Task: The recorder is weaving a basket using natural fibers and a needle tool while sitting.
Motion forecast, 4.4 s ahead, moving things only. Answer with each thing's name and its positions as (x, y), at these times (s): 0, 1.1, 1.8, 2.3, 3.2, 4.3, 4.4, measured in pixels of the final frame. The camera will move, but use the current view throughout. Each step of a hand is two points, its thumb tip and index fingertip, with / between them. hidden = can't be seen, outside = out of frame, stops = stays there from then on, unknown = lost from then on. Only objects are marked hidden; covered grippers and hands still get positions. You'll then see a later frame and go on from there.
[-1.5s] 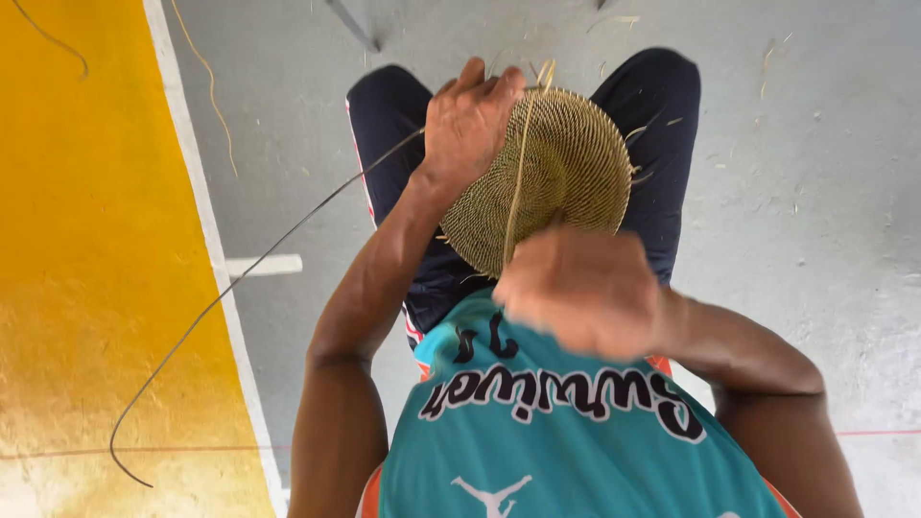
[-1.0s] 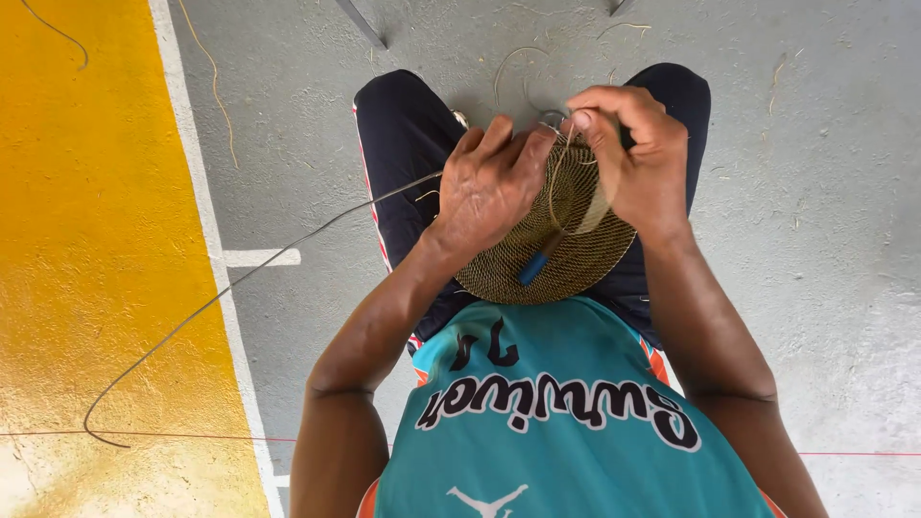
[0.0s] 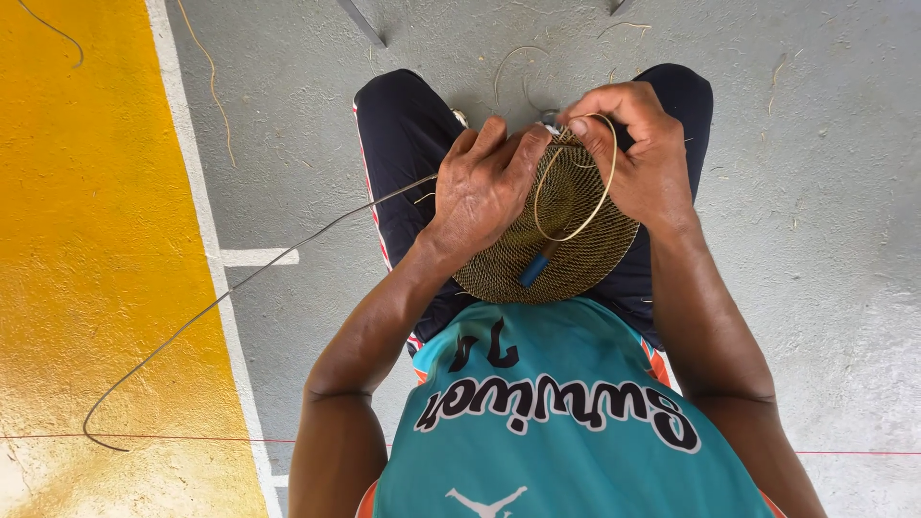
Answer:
pale weaving fiber strand: (578, 232) (579, 210) (570, 171) (537, 194) (579, 178) (576, 54) (562, 47)
left hand: (537, 154)/(541, 128) (537, 154)/(537, 134) (536, 147)/(536, 132) (544, 146)/(531, 138) (521, 138)/(525, 126) (526, 133)/(547, 113) (524, 133)/(551, 113)
right hand: (572, 122)/(577, 117) (552, 135)/(554, 133) (611, 140)/(614, 118) (519, 261)/(530, 258) (538, 220)/(560, 165) (552, 103)/(558, 101) (559, 99)/(564, 94)

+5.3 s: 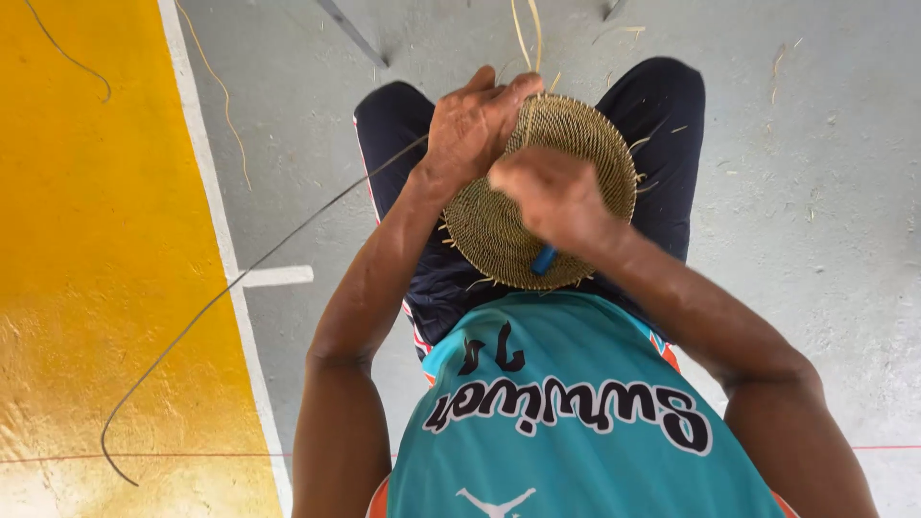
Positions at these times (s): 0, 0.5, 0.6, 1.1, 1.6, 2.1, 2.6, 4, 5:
pale weaving fiber strand: (537, 50) (513, 195) (537, 268) (598, 174) (601, 182) (610, 175) (597, 179) (537, 46) (526, 205)
left hand: (518, 100)/(533, 82) (505, 91)/(516, 78) (509, 94)/(515, 76) (515, 102)/(521, 79) (514, 104)/(520, 84) (517, 106)/(525, 87) (521, 102)/(526, 83) (519, 101)/(531, 79) (514, 92)/(530, 60)
right hand: (511, 181)/(502, 177) (523, 341)/(515, 343) (574, 154)/(558, 157) (544, 72)/(552, 62) (539, 88)/(542, 83) (545, 88)/(546, 92) (542, 91)/(547, 88) (524, 140)/(533, 135) (550, 235)/(568, 226)

